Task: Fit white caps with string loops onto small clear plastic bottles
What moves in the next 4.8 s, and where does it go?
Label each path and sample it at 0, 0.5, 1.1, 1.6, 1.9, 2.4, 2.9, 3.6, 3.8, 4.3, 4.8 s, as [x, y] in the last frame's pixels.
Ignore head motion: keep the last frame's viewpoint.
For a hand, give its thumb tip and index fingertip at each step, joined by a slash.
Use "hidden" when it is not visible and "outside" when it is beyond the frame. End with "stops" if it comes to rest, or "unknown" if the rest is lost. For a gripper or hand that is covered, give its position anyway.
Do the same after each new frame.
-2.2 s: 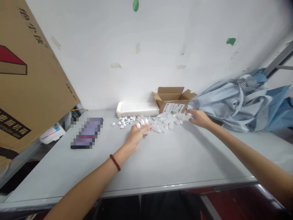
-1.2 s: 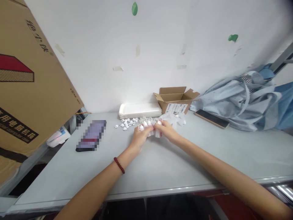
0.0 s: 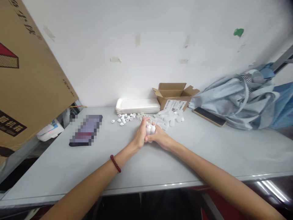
left hand: [145, 115]/[152, 118] [143, 116]/[149, 118] [147, 119]/[147, 122] [143, 117]/[143, 121] [141, 116]/[139, 120] [148, 121]/[148, 124] [148, 123]/[143, 129] [145, 121]/[143, 127] [145, 120]/[143, 127] [147, 123]/[144, 129] [144, 118]/[142, 122]
right hand: [144, 140]/[145, 129] [145, 141]/[143, 132] [147, 133]/[151, 127] [147, 133]/[150, 127] [146, 136]/[150, 128] [149, 132]/[153, 127] stops

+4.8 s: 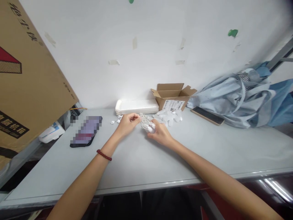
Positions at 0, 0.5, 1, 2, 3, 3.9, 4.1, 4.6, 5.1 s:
left hand: [142, 118]/[141, 122] [146, 125]/[145, 130] [145, 122]/[144, 123] [139, 116]/[139, 117] [141, 117]/[141, 119] [143, 127]/[145, 126] [143, 127]/[145, 126] [145, 130]/[145, 131] [145, 128]/[145, 129]

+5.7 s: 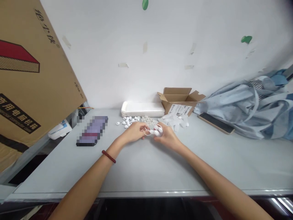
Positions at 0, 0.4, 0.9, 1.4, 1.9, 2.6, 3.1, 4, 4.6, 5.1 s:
left hand: [150, 132]/[149, 134] [147, 126]/[143, 132] [144, 120]/[144, 122] [143, 122]/[143, 120] [152, 132]/[154, 130] [150, 130]/[146, 137] [153, 130]/[148, 136] [149, 130]/[146, 137] [150, 132]/[143, 138] [149, 129]/[146, 132]
right hand: [156, 137]/[156, 131] [156, 137]/[156, 131] [155, 136]/[157, 130] [156, 134]/[157, 129] [155, 136]/[158, 131] [154, 136]/[156, 133] [154, 136]/[154, 132] [153, 137]/[154, 133] [151, 138]/[153, 134] [154, 135]/[152, 127]

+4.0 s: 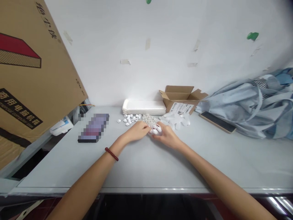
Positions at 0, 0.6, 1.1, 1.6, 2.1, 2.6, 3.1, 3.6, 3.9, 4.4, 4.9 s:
left hand: [150, 128]/[147, 135] [151, 130]/[144, 136] [150, 127]/[147, 130] [149, 123]/[145, 127] [155, 125]/[154, 125] [155, 130]/[155, 130] [155, 125]/[148, 132] [153, 128]/[149, 132] [155, 129]/[150, 134] stops
right hand: [154, 135]/[155, 131] [152, 136]/[154, 132] [155, 133]/[153, 125] [157, 131]/[156, 126] stops

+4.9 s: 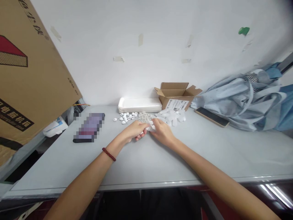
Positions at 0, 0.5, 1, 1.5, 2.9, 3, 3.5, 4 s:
handful of white caps: hidden [140, 126] [139, 124] [136, 123] [142, 122] stops
left hand: [150, 125]/[145, 133] [146, 120]/[143, 124] [147, 119]/[144, 120] [143, 113]/[142, 116] [151, 123]/[150, 126] [151, 123]/[149, 127] [150, 125]/[150, 124] [152, 125]/[150, 124]

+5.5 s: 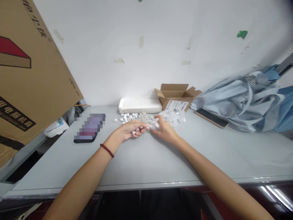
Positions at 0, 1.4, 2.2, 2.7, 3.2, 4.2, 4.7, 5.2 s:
bunch of small clear plastic bottles: [154, 125] [155, 126] [155, 126] [154, 128] [153, 127] [154, 124] [154, 124] [151, 131]
handful of white caps: [137, 131] [146, 125] [145, 127] hidden hidden [122, 121] stops
left hand: [150, 127]/[145, 130] [154, 129]/[153, 127] [154, 126]/[151, 132] [155, 127]/[150, 135] unknown
right hand: [153, 130]/[154, 119] [153, 131]/[153, 120] [153, 129]/[153, 121] [155, 130]/[153, 121] [154, 130]/[154, 122] [151, 130]/[154, 121] [151, 129]/[153, 125] [149, 138]/[148, 122]

